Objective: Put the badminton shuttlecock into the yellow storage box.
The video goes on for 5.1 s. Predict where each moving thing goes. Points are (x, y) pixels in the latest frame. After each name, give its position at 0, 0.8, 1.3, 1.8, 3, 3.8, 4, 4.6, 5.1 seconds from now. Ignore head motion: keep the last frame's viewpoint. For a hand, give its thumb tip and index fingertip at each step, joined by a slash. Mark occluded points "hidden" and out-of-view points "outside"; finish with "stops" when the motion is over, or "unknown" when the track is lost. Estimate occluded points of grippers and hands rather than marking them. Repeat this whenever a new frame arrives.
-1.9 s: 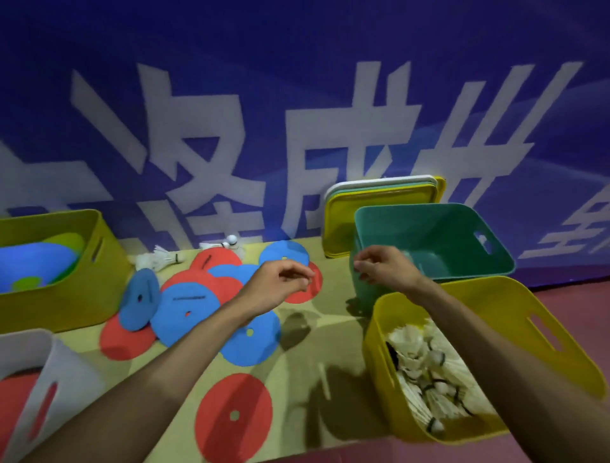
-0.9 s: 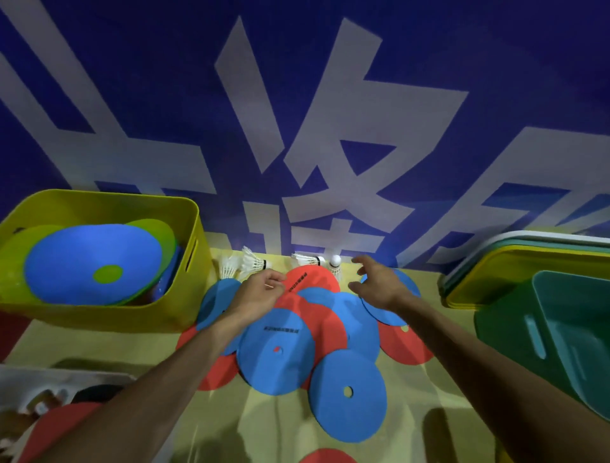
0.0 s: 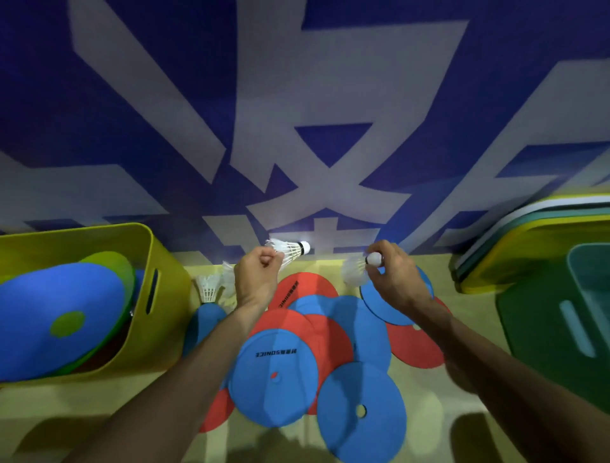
white feather shuttlecock: (288, 250) (396, 344) outside hidden hidden hidden hidden hidden hidden
white feather shuttlecock: (360, 267) (478, 347) outside hidden hidden hidden hidden hidden hidden
white feather shuttlecock: (209, 287) (209, 287) (209, 287) (209, 287) (209, 287) (209, 287) (215, 281) (221, 264) (253, 278)
white feather shuttlecock: (229, 277) (229, 277) (229, 277) (229, 277) (229, 277) (229, 277) (235, 276) (257, 272) (322, 263)
left hand: (280, 252)/(278, 256) (366, 365)/(363, 364) outside outside (232, 390)/(238, 383) (205, 285)/(198, 269) (209, 283)/(200, 259) (219, 265)/(214, 264) (246, 279)/(237, 270)
right hand: (369, 263)/(371, 258) (513, 343)/(504, 297) outside outside (354, 359)/(342, 343) (256, 284)/(250, 266) (249, 287)/(236, 259) (253, 287)/(261, 264) (324, 295)/(332, 255)

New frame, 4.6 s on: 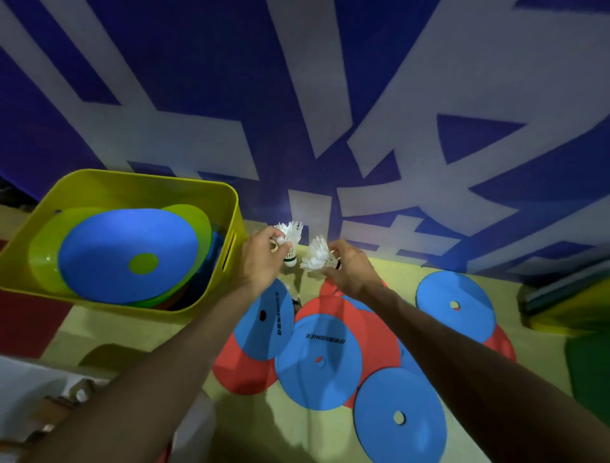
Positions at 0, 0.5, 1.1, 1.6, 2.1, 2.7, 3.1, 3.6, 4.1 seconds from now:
white feather shuttlecock: (290, 241) (357, 260) outside outside hidden hidden hidden hidden hidden
white feather shuttlecock: (320, 256) (415, 262) outside outside hidden hidden hidden hidden hidden
left hand: (290, 241)/(285, 239) (352, 259)/(346, 248) outside outside outside (344, 386)/(360, 393) (271, 340)/(282, 333) (274, 264)/(273, 250) (283, 282)/(283, 275)
right hand: (317, 270)/(327, 250) (417, 294)/(429, 256) outside outside outside (468, 427)/(462, 408) (372, 357)/(367, 347) (321, 283)/(310, 278) (295, 290)/(301, 290)

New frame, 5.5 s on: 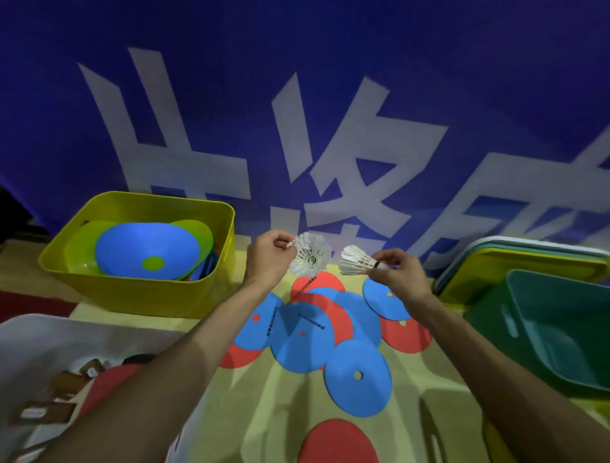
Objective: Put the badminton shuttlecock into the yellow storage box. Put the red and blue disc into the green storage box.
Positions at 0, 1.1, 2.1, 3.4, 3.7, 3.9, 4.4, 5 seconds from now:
white feather shuttlecock: (310, 254) outside hidden hidden hidden hidden hidden hidden
white feather shuttlecock: (360, 261) outside hidden hidden hidden hidden hidden hidden
red flat disc: (337, 444) (337, 444) (337, 444) outside (314, 449) (294, 428) (284, 396) (379, 336)
blue flat disc: (358, 376) (358, 376) (358, 376) (358, 376) (358, 376) (359, 378) (359, 379) (446, 359)
left hand: (294, 247)/(294, 241) outside (473, 408)/(481, 400) outside/(317, 433) (302, 447)/(301, 422) (287, 428)/(284, 413) (277, 400)/(271, 383) (366, 340)/(362, 324)
right hand: (368, 271)/(372, 261) outside (529, 398)/(513, 383) (398, 446)/(400, 429) (376, 400)/(399, 391) (360, 390)/(397, 384) (376, 391)/(398, 385) (468, 334)/(454, 315)

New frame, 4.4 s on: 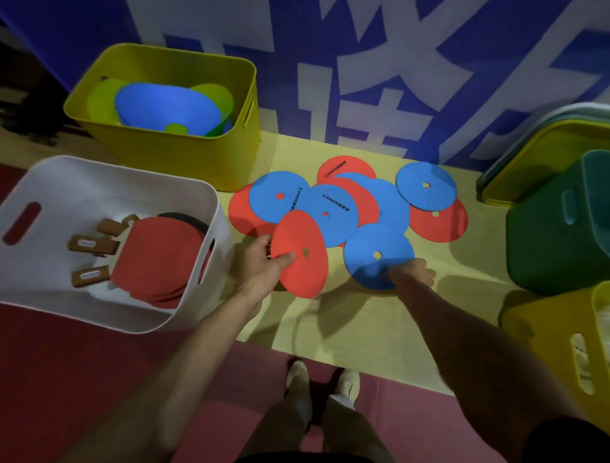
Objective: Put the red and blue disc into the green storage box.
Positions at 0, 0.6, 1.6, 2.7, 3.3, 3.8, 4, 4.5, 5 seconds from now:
red flat disc: (301, 253) (414, 191) outside outside outside (583, 248) (592, 254) stops
blue flat disc: (378, 256) (478, 213) outside outside outside outside outside outside hidden
left hand: (293, 253)/(289, 239) (391, 192)/(388, 175) (584, 193)/(580, 174) outside outside (604, 213)/(607, 204) outside (548, 204)/(568, 195) (349, 219)/(351, 213)
right hand: (394, 269)/(418, 268) (514, 201)/(501, 183) outside outside outside outside/(596, 227) outside outside (444, 193)/(432, 188)

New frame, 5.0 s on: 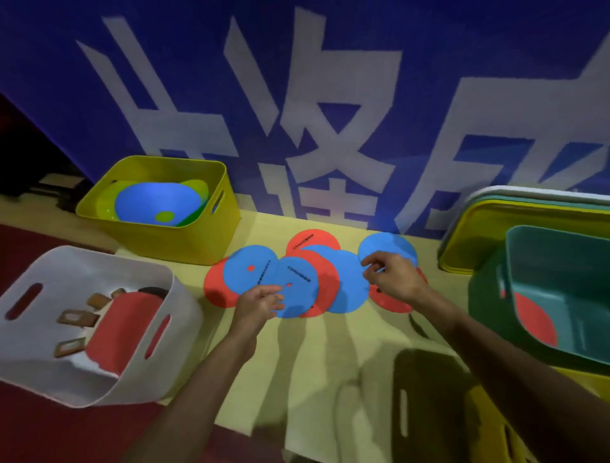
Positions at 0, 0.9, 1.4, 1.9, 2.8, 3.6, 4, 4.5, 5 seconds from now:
blue flat disc with lettering: (251, 269) (250, 269) (250, 271) (264, 262) (455, 239) (495, 244) (585, 254) (599, 308) (536, 322)
blue flat disc with lettering: (291, 285) (283, 283) (281, 282) (305, 278) outside outside outside outside hidden
left hand: (282, 296)/(283, 291) (247, 282)/(222, 281) (241, 283)/(233, 280) (251, 274)/(251, 264) (448, 264)/(434, 244) (482, 265)/(470, 245) (557, 273)/(545, 252) (526, 284)/(529, 270) (486, 280)/(490, 266)
right hand: (369, 270)/(362, 265) (298, 296)/(317, 284) (309, 297)/(318, 282) (340, 270)/(335, 261) outside (565, 311)/(557, 297) outside/(596, 271) outside (562, 318)/(556, 310)

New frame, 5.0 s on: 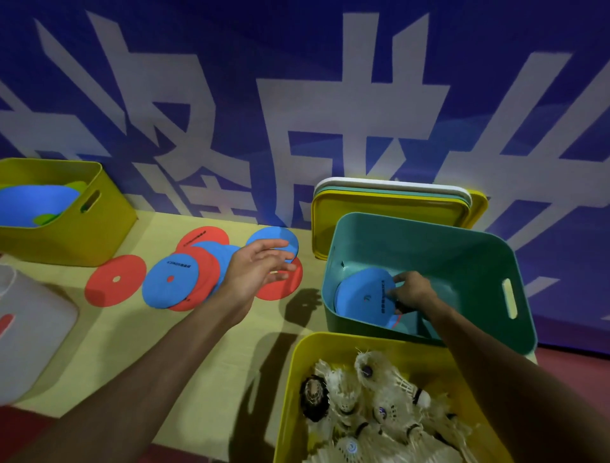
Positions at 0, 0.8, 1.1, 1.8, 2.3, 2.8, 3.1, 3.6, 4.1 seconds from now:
red flat disc: (115, 280) (115, 280) (115, 280) (115, 280) (122, 281) (128, 281) (135, 268) (172, 243) (260, 225)
blue flat disc with lettering: (171, 281) (171, 281) (171, 281) (171, 281) (172, 280) (177, 277) (182, 275) (218, 238) (360, 250)
left hand: (282, 260)/(287, 247) (220, 261)/(228, 253) (137, 275)/(139, 269) (115, 286)/(102, 292) (121, 287)/(87, 304) (122, 295)/(105, 294) (120, 285)/(112, 276) (141, 249)/(136, 240) (232, 235)/(229, 221)
right hand: (391, 293)/(393, 287) (308, 231)/(305, 224) (219, 244)/(216, 240) (177, 282)/(198, 267) (180, 288)/(202, 266) (201, 278)/(207, 267) (208, 269)/(204, 259) (249, 223)/(249, 213) (402, 249)/(406, 237)

